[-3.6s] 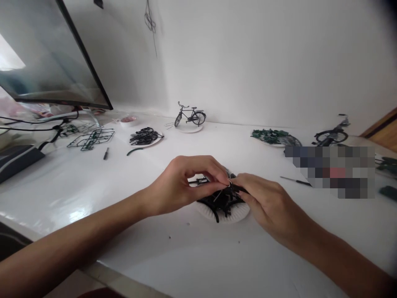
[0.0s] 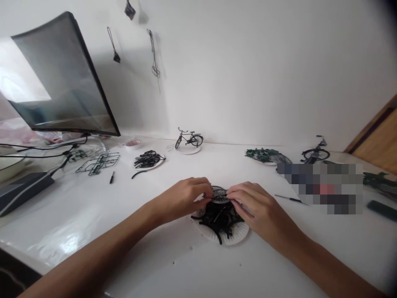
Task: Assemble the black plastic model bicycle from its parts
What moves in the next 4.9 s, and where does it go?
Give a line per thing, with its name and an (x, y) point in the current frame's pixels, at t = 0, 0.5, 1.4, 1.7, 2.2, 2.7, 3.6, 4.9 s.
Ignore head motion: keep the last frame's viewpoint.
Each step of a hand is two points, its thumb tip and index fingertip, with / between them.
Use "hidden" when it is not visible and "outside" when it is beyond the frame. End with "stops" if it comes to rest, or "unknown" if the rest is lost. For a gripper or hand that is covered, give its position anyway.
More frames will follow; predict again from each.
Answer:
spoked model bicycle wheel: (219, 195) (225, 189) (237, 181) (228, 192) (228, 207) (233, 208) (241, 205) (260, 190)
curved black tire segment: hidden (210, 194) (218, 184) (221, 181) (225, 193) (227, 194) (233, 190) hidden
left hand: (207, 197)/(211, 200) (208, 198)/(211, 199) (210, 188)/(216, 185) (214, 187)/(216, 185) (221, 198)/(223, 199) (227, 207)/(227, 207) (227, 206)/(224, 202) (215, 216)/(215, 220)
right hand: (235, 199)/(227, 199) (244, 193)/(239, 194) (244, 188)/(248, 177) (238, 196)/(231, 180) (234, 205)/(226, 191) (240, 200)/(232, 191) (222, 224)/(232, 186) (237, 195)/(257, 185)

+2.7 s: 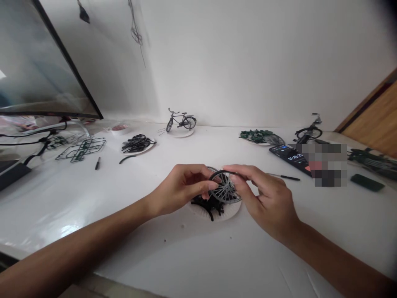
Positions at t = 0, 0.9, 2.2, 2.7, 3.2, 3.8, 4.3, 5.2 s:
spoked model bicycle wheel: (226, 187) (234, 184) (254, 168) (253, 167) (248, 175) (237, 186) (232, 199) (243, 203)
curved black tire segment: (208, 211) (208, 211) (208, 211) (208, 211) (209, 215) (219, 181) (221, 186) (227, 187)
left hand: (219, 185)/(219, 186) (219, 184)/(216, 181) (207, 195)/(207, 199) (201, 195)/(210, 204) (210, 209)/(211, 216) (214, 186)/(217, 184) (224, 190)/(223, 188) (229, 206)/(230, 200)
right hand: (233, 178)/(225, 169) (213, 203)/(225, 164) (230, 174)/(251, 163) (234, 173)/(245, 160) (226, 178)/(242, 169) (228, 184)/(227, 180) (226, 197)/(219, 178) (246, 183)/(237, 184)

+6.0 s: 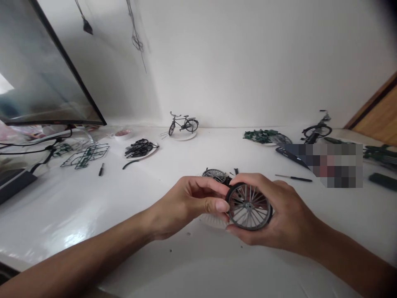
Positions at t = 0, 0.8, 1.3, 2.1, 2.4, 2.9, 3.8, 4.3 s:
spoked model bicycle wheel: (249, 206) (267, 172) (261, 175) (241, 188) (240, 186) (235, 197) (238, 202) (246, 205)
curved black tire segment: hidden hidden (198, 201) (209, 183) (211, 178) (219, 184) (221, 186) (228, 189)
left hand: (232, 208)/(235, 200) (211, 194)/(212, 194) (198, 202)/(203, 202) (202, 184)/(210, 184) (205, 179)/(212, 179) (222, 191)/(213, 191) (223, 194)/(212, 196) (230, 193)/(222, 196)
right hand: (231, 225)/(230, 189) (250, 176)/(251, 157) (239, 178)/(257, 171) (235, 185)/(228, 176) (235, 184)/(227, 173) (229, 191)/(218, 176) (233, 194)/(218, 180) (242, 191)/(227, 182)

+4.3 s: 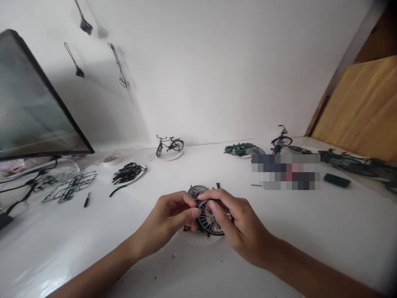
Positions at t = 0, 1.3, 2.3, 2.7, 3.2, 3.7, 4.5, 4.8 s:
spoked model bicycle wheel: (214, 217) (213, 203) (215, 202) (236, 182) (237, 187) (228, 202) stops
spoked model bicycle wheel: (198, 192) (198, 192) (198, 192) (198, 192) (198, 193) (186, 176) (193, 185) (195, 185)
curved black tire segment: (201, 204) (205, 191) (207, 194) hidden hidden hidden hidden hidden
left hand: (202, 208)/(198, 211) (206, 193)/(203, 200) (203, 194)/(202, 197) (176, 179)/(178, 183) (189, 198)/(200, 194) (182, 173)/(184, 174) (187, 179)/(190, 181) (190, 180)/(192, 182)
right hand: (211, 205)/(199, 198) (211, 199)/(206, 187) (211, 209)/(205, 188) (226, 185)/(227, 174) (228, 187)/(225, 188) (218, 203)/(214, 202) (216, 205)/(206, 202) (218, 197)/(208, 193)

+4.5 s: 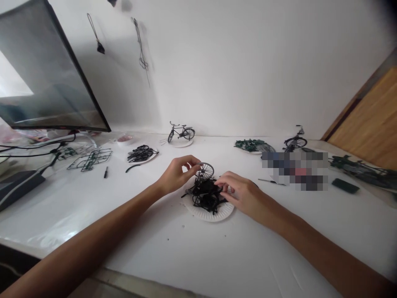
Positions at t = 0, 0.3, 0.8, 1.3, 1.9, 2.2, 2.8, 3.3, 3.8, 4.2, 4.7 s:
spoked model bicycle wheel: (205, 172) (207, 172) (209, 169) (216, 179) (215, 182) (213, 187) (215, 191) (214, 185) (215, 184) (215, 184) (215, 178)
curved black tire segment: (219, 187) (223, 182) (222, 176) (228, 171) (225, 175) (222, 177) (221, 179) (223, 176) (225, 177) (224, 175) (223, 169)
left hand: (202, 166)/(203, 168) (205, 167)/(206, 169) (204, 161)/(204, 167) (213, 170)/(211, 173) (215, 174)/(213, 177) (218, 179)/(215, 181) (219, 181)/(224, 179) (214, 171)/(214, 172) (214, 171)/(214, 171) (214, 171)/(213, 169) (213, 171)/(213, 165)
right hand: (224, 192)/(216, 189) (228, 186)/(219, 181) (223, 180)/(221, 178) (228, 172)/(227, 170) (225, 178)/(230, 182) (223, 182)/(228, 184) (222, 183)/(226, 185) (213, 197)/(215, 168) (213, 198)/(215, 169) (214, 195)/(215, 167) (216, 189)/(218, 164)

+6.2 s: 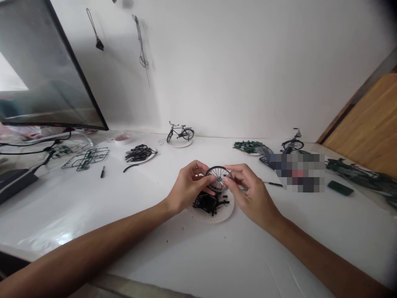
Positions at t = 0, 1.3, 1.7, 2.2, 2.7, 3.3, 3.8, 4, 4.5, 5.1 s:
spoked model bicycle wheel: (218, 179) (234, 173) (227, 183) (228, 186) (229, 190) (230, 193) (225, 189) (221, 189) (229, 183) (229, 184)
curved black tire segment: (220, 167) (243, 168) (237, 177) hidden hidden hidden hidden hidden hidden hidden
curved black tire segment: hidden (204, 179) (216, 170) (219, 174) (221, 179) (221, 181) (216, 177) (212, 177) (218, 173) (219, 175)
left hand: (218, 176)/(210, 173) (206, 181)/(213, 182) (211, 174)/(211, 174) (218, 181)/(213, 182) (222, 188)/(215, 188) (219, 190)/(214, 191) (218, 179)/(214, 184) (216, 175)/(212, 181) (216, 178)/(214, 183) (219, 181)/(215, 187)
right hand: (225, 179)/(223, 169) (228, 174)/(232, 167) (224, 178)/(223, 178) (224, 182)/(220, 169) (230, 176)/(224, 178) (224, 184)/(220, 179) (217, 196)/(219, 172) (213, 204)/(216, 171) (217, 196)/(224, 167) (218, 195)/(222, 170)

